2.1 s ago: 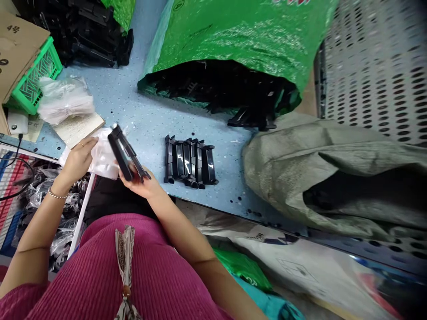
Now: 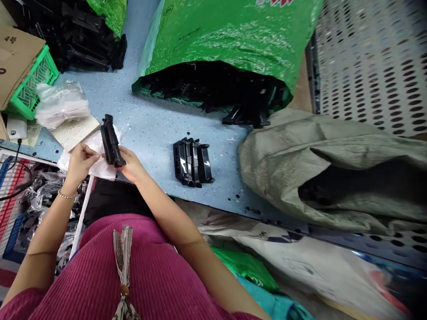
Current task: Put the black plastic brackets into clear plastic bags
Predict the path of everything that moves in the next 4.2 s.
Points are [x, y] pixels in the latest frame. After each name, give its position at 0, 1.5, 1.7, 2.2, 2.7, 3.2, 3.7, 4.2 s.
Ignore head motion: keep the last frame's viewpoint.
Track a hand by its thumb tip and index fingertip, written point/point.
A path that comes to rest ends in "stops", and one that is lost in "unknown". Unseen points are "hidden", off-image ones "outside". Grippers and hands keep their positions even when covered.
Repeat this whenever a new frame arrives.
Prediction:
pair of black plastic brackets: [111, 141] [51, 188] hidden hidden hidden hidden hidden hidden
pair of black plastic brackets: [184, 162] [182, 160] [161, 157] [131, 138] [118, 140] [117, 140] [108, 142] [128, 153]
clear plastic bag: [99, 160] [51, 187] hidden hidden hidden hidden hidden hidden
left hand: [98, 156]/[89, 153] [60, 185]/[57, 190] [81, 169]/[80, 170] [100, 155]/[99, 157] [88, 158]/[92, 155] [96, 157]/[87, 149] [98, 159]/[94, 158] [90, 155]/[94, 143]
right hand: [113, 147]/[112, 149] [187, 153]/[172, 147] [171, 153]/[164, 149] [130, 150]/[124, 155] [119, 149]/[115, 153] [117, 149]/[114, 153] [111, 153]/[109, 154] [122, 164]/[115, 169]

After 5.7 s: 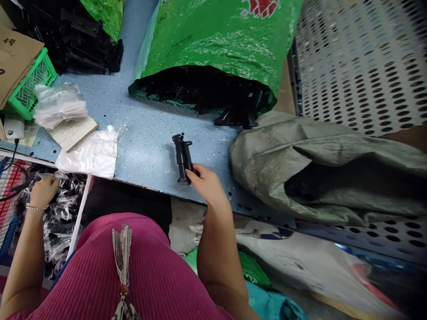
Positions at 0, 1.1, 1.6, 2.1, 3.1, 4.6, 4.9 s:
pair of black plastic brackets: [183, 158] [111, 164] hidden hidden hidden hidden hidden
pair of black plastic brackets: hidden hidden hidden hidden [188, 113] [237, 145] [237, 145]
pair of black plastic brackets: hidden hidden hidden hidden hidden [233, 82] [198, 109]
clear plastic bag: hidden [102, 157] [57, 199] hidden hidden hidden hidden
left hand: [70, 174]/[65, 180] [98, 175]/[111, 159] [68, 206]/[69, 204] [86, 189]/[77, 197] [163, 127]/[160, 125] [167, 117]/[151, 106] [155, 125]/[145, 116]
right hand: [183, 170]/[181, 169] [111, 170]/[109, 175] [118, 183]/[112, 178] [163, 142]/[158, 134] [170, 128]/[165, 143] [163, 140]/[158, 150] [144, 148]/[147, 154]

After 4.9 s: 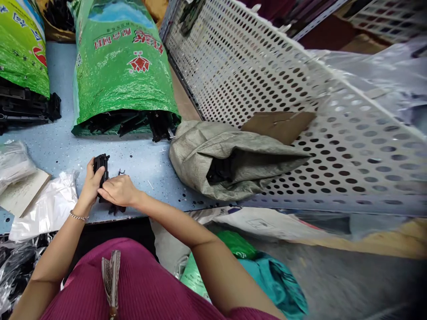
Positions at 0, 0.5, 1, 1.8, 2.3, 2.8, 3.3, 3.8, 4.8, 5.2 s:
pair of black plastic brackets: [101, 174] [131, 194] stops
pair of black plastic brackets: hidden hidden [101, 160] [106, 194] [108, 196] [112, 198] stops
pair of black plastic brackets: hidden hidden hidden hidden [109, 170] [92, 177] [101, 198] [99, 199] [94, 203] [94, 203]
pair of black plastic brackets: hidden hidden hidden hidden hidden hidden [142, 131] [113, 179] [103, 210] [79, 187]
left hand: [101, 165]/[94, 157] [111, 180]/[107, 169] [106, 160]/[100, 148] [103, 190]/[97, 181] [113, 171]/[104, 153] [91, 170]/[89, 160] [103, 185]/[97, 174] [110, 176]/[115, 179] [74, 210]/[75, 206] [58, 212]/[58, 215]
right hand: [98, 188]/[105, 190] [125, 131]/[118, 129] [107, 145]/[106, 144] [155, 125]/[151, 126] [113, 158]/[116, 164] [117, 172]/[119, 179] [145, 141]/[144, 137] [121, 164]/[120, 163] [112, 219]/[111, 210] [82, 204]/[78, 203]

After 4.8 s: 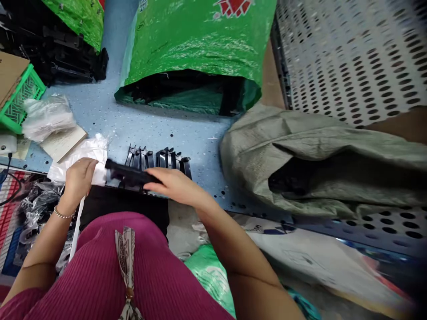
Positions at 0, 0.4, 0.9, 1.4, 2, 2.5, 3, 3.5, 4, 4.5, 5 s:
pair of black plastic brackets: [133, 159] [133, 159] [133, 159] [133, 159] [133, 159] [133, 159] [127, 169] [124, 154] [100, 173] [95, 176] [50, 218]
pair of black plastic brackets: [132, 176] [116, 146] [93, 171] [93, 171] [92, 164] [64, 198] [43, 202] hidden hidden hidden hidden
clear plastic bag: [90, 158] [89, 163] [86, 163] [89, 166] [90, 161] [71, 195] [43, 202] hidden hidden hidden hidden
clear plastic bag: hidden hidden hidden hidden hidden hidden hidden [89, 162] [89, 162] [92, 169] [55, 217]
left hand: [105, 168]/[105, 166] [88, 167]/[87, 170] [73, 165]/[80, 153] [86, 191]/[94, 176] [85, 190]/[91, 177] [55, 207]/[59, 193] [58, 212]/[57, 218] [89, 164]/[88, 168] [76, 165]/[81, 151] [85, 201]/[96, 186] [54, 222]/[58, 216]
right hand: [140, 186]/[140, 178] [118, 160]/[111, 161] [104, 172]/[100, 182] [96, 182]/[95, 174] [96, 183]/[100, 170] [99, 197]/[91, 186] [135, 177]/[138, 165] [122, 165]/[122, 163] [103, 180]/[103, 182] [99, 183]/[99, 188] [143, 172]/[145, 164]

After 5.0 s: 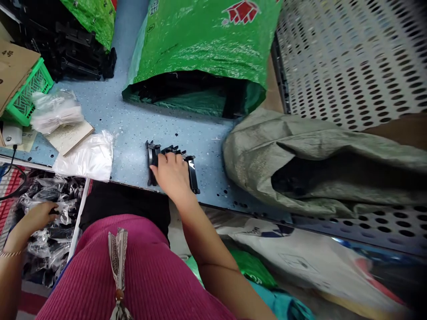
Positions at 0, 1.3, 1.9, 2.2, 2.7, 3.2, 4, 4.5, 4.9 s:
pair of black plastic brackets: [173, 151] [173, 151] [173, 151] [170, 165] [159, 163] [139, 153] [109, 165] [95, 172] hidden
pair of black plastic brackets: [154, 162] [105, 169] [68, 196] hidden hidden hidden hidden hidden hidden
clear plastic bag: hidden [93, 155] [68, 185] hidden hidden hidden hidden hidden hidden
clear plastic bag: hidden hidden hidden hidden [95, 153] [95, 156] [92, 156] [94, 170] hidden
left hand: [55, 217]/[59, 211] [85, 164]/[91, 143] [72, 212]/[76, 200] unknown
right hand: [149, 168]/[150, 160] [108, 174]/[106, 178] [115, 186]/[107, 179] [176, 165]/[171, 155] [156, 155]/[144, 153] [152, 153]/[147, 150] [115, 175]/[110, 180] [109, 194]/[102, 190] [193, 181]/[197, 175]

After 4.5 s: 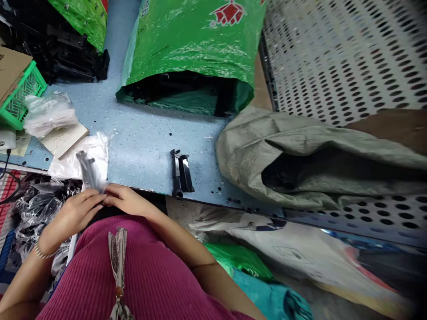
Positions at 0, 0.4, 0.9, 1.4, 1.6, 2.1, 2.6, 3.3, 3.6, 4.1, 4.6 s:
pair of black plastic brackets: [181, 173] [182, 172] [130, 161] [103, 147] [102, 174] [113, 173] [87, 182] hidden hidden hidden hidden
clear plastic bag: hidden hidden [91, 155] [88, 158] [91, 154] [90, 160] [88, 170] hidden hidden hidden hidden
right hand: [106, 196]/[99, 192] [188, 180]/[193, 174] [132, 170]/[129, 164] [102, 158]/[102, 152] [106, 176]/[103, 180] [109, 176]/[100, 182] [107, 182]/[104, 173] [113, 190]/[109, 191] [115, 187]/[112, 188] [158, 124]/[154, 117] [172, 91]/[174, 83]

